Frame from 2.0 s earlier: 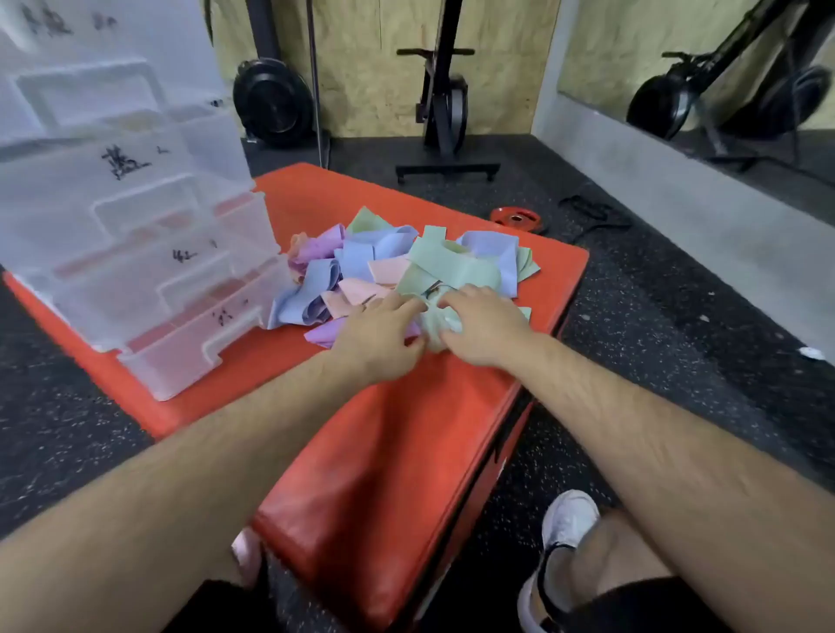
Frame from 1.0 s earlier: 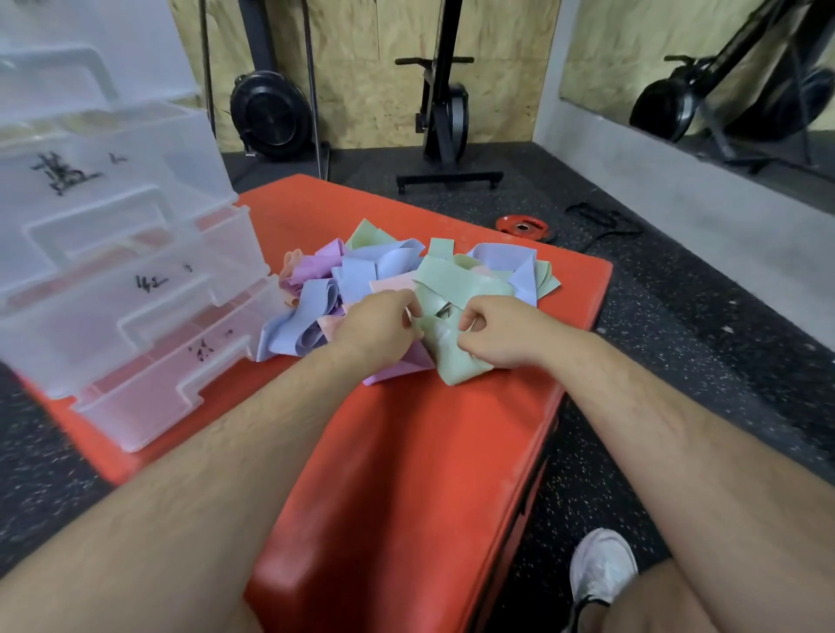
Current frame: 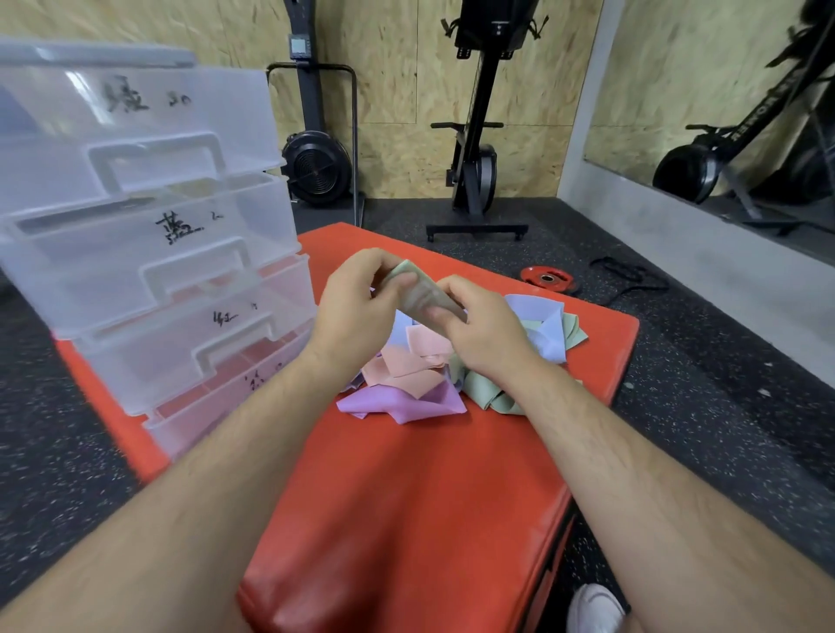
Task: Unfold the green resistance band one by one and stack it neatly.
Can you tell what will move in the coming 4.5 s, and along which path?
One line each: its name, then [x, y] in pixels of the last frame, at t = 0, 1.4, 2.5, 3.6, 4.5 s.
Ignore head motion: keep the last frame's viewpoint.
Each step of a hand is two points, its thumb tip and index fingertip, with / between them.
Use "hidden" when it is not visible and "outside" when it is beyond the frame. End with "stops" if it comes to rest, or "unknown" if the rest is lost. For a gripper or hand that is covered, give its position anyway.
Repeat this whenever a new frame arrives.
green resistance band: [427, 298] [425, 343] [377, 402] [395, 477] [403, 505]
left hand: [405, 274]/[407, 279] [344, 278]/[347, 279] [381, 299]/[384, 302] [293, 424]/[282, 434] [307, 445]/[306, 450]
right hand: [434, 310]/[434, 309] [505, 357]/[481, 358] [496, 351]/[478, 322] [493, 458]/[493, 436] [489, 451]/[493, 448]

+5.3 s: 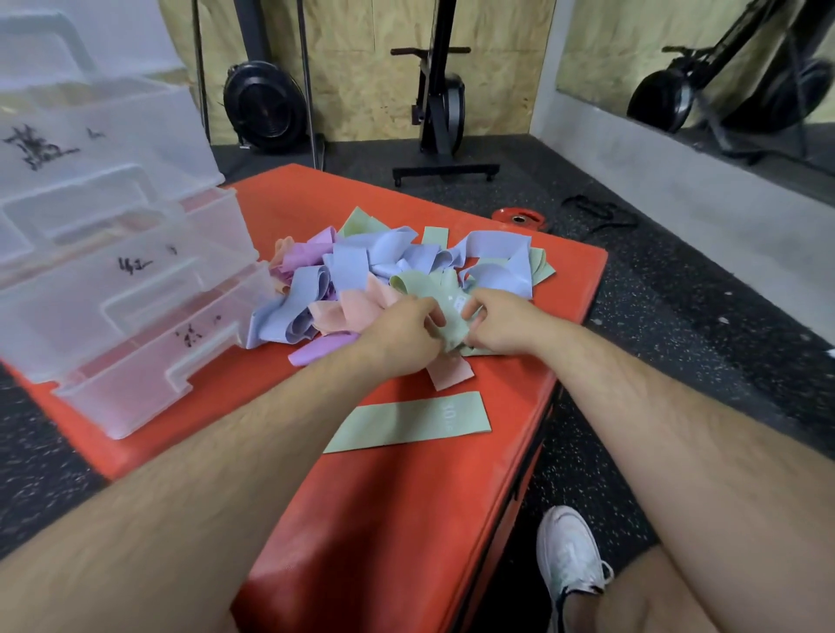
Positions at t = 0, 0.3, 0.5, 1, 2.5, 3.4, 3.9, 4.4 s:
green resistance band: [446, 311] [448, 301] [436, 302] [388, 317] [363, 423] [372, 423] stops
green resistance band: hidden hidden hidden hidden [455, 307] [455, 307] [452, 301] [464, 264]
left hand: [433, 334]/[441, 322] [449, 309]/[439, 298] [418, 270]/[413, 282] [347, 275]/[331, 285] [257, 426]/[241, 417] [376, 371]/[377, 355] [449, 337]/[451, 315] [435, 320]/[430, 293]
right hand: [469, 334]/[464, 319] [456, 299]/[458, 307] [434, 273]/[436, 269] [364, 307]/[379, 303] [465, 407]/[462, 393] [481, 340]/[469, 337] [463, 321]/[451, 310] [485, 256]/[471, 232]

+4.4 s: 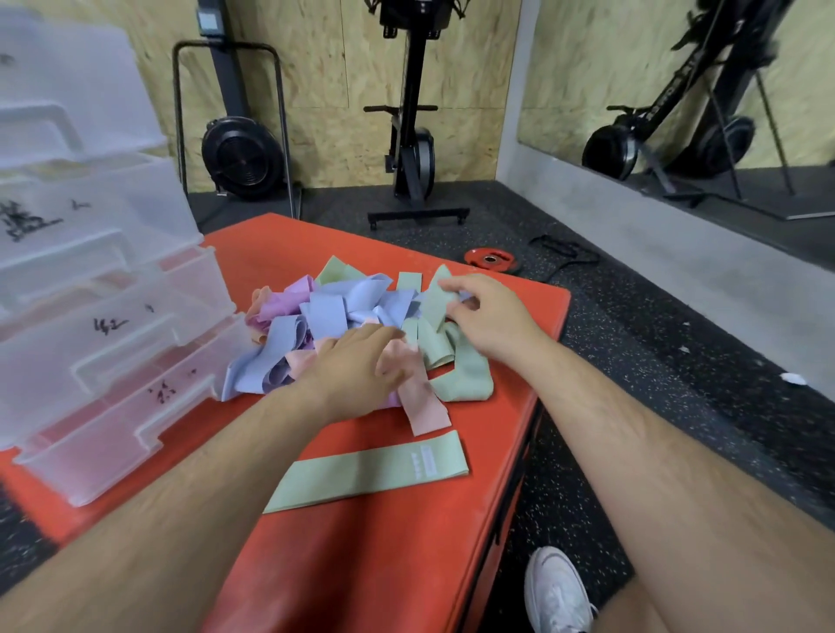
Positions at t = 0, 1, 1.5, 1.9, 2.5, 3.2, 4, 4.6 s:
green resistance band: [436, 311] [376, 361] [343, 356] [333, 419] [343, 461] [364, 460] [346, 467] [346, 467]
green resistance band: hidden hidden hidden hidden [464, 381] [464, 381] [463, 366] [386, 331]
left hand: [411, 364]/[405, 338] [331, 313]/[316, 321] [228, 325]/[230, 330] [212, 409]/[207, 418] [234, 478]/[216, 467] [318, 490]/[328, 461] [450, 388]/[443, 345] [354, 308]/[348, 306]
right hand: [455, 302]/[441, 280] [346, 337]/[357, 335] [422, 368]/[428, 366] [430, 394]/[427, 390] [430, 432]/[428, 436] [414, 487]/[401, 452] [471, 364]/[471, 358] [387, 324]/[399, 316]

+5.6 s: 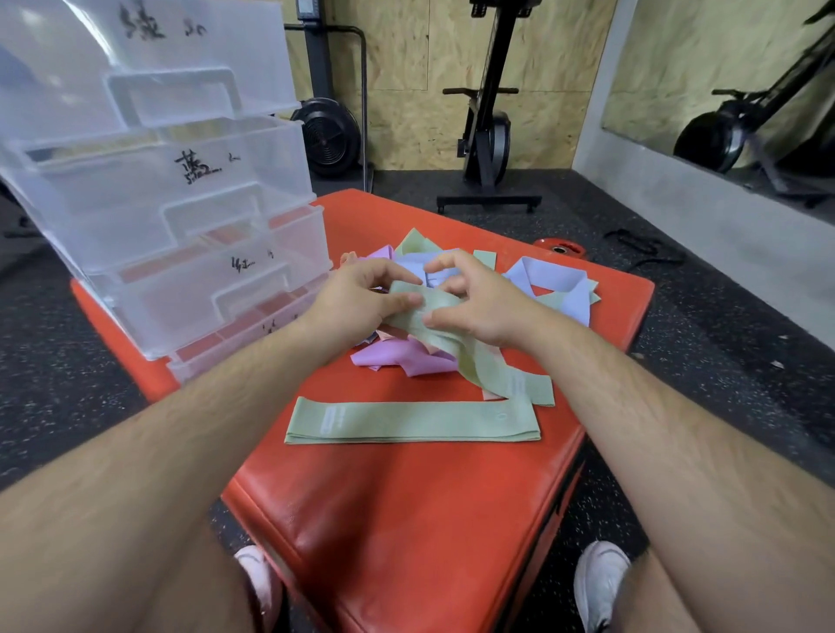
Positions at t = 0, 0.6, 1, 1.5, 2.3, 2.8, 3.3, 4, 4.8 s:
green resistance band: [470, 355] [441, 334] [413, 384] [416, 410] [449, 414] [422, 422] stops
green resistance band: [508, 310] [508, 310] [508, 310] [508, 310] [508, 310] [508, 310] [507, 310] [505, 251] [475, 273]
left hand: [419, 296]/[418, 285] [349, 308]/[346, 296] [320, 370]/[311, 356] [321, 410]/[317, 398] [443, 441]/[450, 410] [491, 366]/[495, 349] [502, 358]/[500, 336] [491, 297]/[477, 269] [465, 266]/[459, 247]
right hand: [425, 318]/[424, 280] [497, 361]/[521, 352] [506, 383]/[500, 371] [507, 401]/[497, 386] [515, 445]/[497, 409] [523, 351]/[511, 342] [513, 353]/[508, 327] [531, 246]/[515, 217] [468, 302]/[466, 259]

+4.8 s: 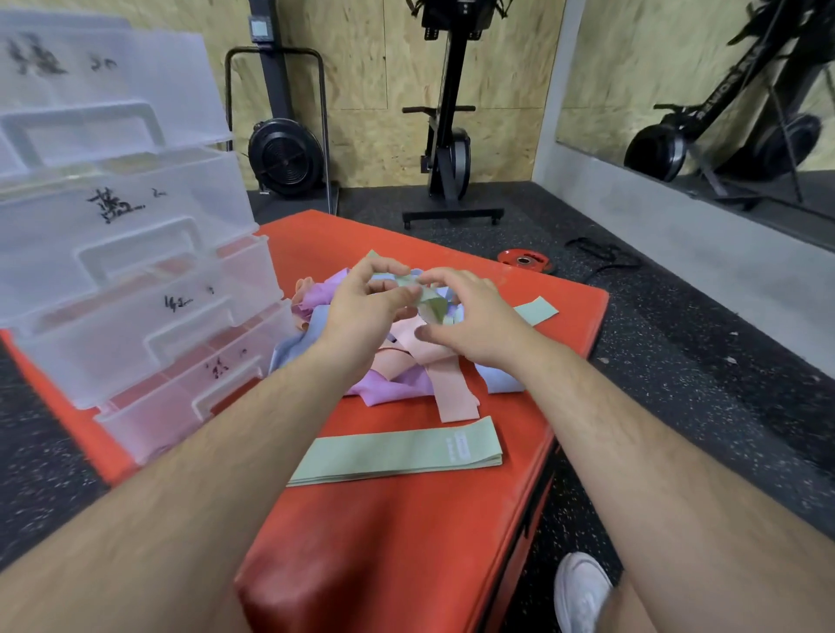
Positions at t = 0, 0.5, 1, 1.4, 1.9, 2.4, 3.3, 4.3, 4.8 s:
green resistance band: [428, 298] [392, 299] [361, 296] [362, 343] [378, 443] [400, 444] [441, 445] [381, 451] [381, 451]
green resistance band: [532, 312] [532, 312] [532, 312] [532, 312] [532, 312] [532, 312] [532, 312] [461, 310] [441, 255]
left hand: [415, 292]/[408, 273] [370, 277]/[367, 286] [260, 272]/[263, 274] [244, 340]/[235, 346] [266, 438]/[262, 425] [315, 448]/[329, 417] [429, 468]/[427, 437] [433, 359]/[441, 336] [418, 278]/[394, 230]
right hand: [421, 328]/[417, 284] [395, 310]/[396, 300] [462, 310]/[464, 312] [474, 322]/[471, 324] [484, 406]/[480, 405] [481, 418]/[471, 403] [475, 467]/[468, 439] [471, 299]/[455, 304] [454, 246]/[433, 219]

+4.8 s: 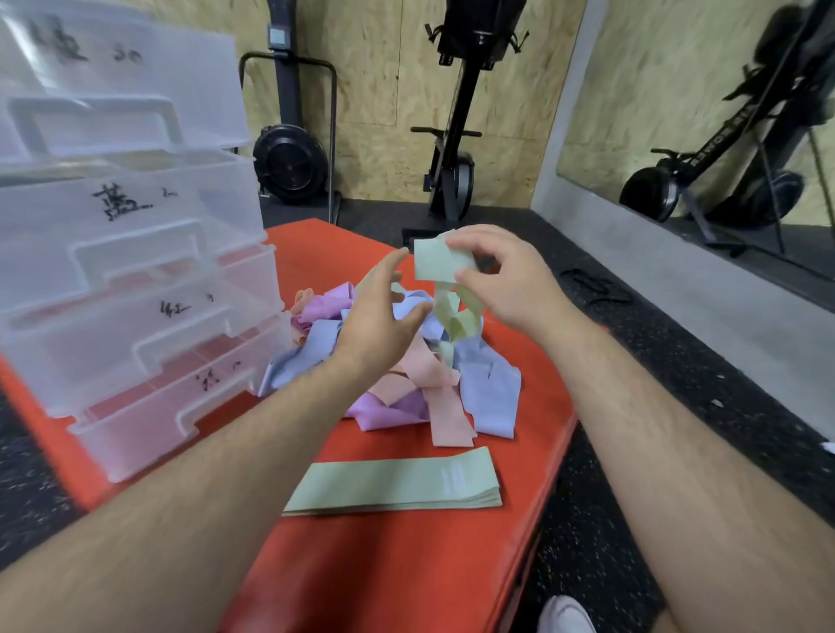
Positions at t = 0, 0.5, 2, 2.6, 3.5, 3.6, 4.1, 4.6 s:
green resistance band: [451, 281] [421, 324] [361, 445] [343, 446] [361, 495] [363, 495] [380, 485] [380, 485]
left hand: [427, 302]/[407, 252] [406, 289]/[397, 291] [283, 402]/[266, 401] [253, 416]/[233, 413] [254, 467]/[238, 460] [253, 467]/[238, 464] [349, 380]/[349, 382] [425, 368]/[426, 354]
right hand: [467, 273]/[448, 244] [417, 330]/[405, 292] [315, 417]/[358, 423] [380, 457]/[396, 438] [480, 477]/[476, 455] [480, 476]/[476, 455] [454, 371]/[443, 375] [447, 362]/[437, 362]

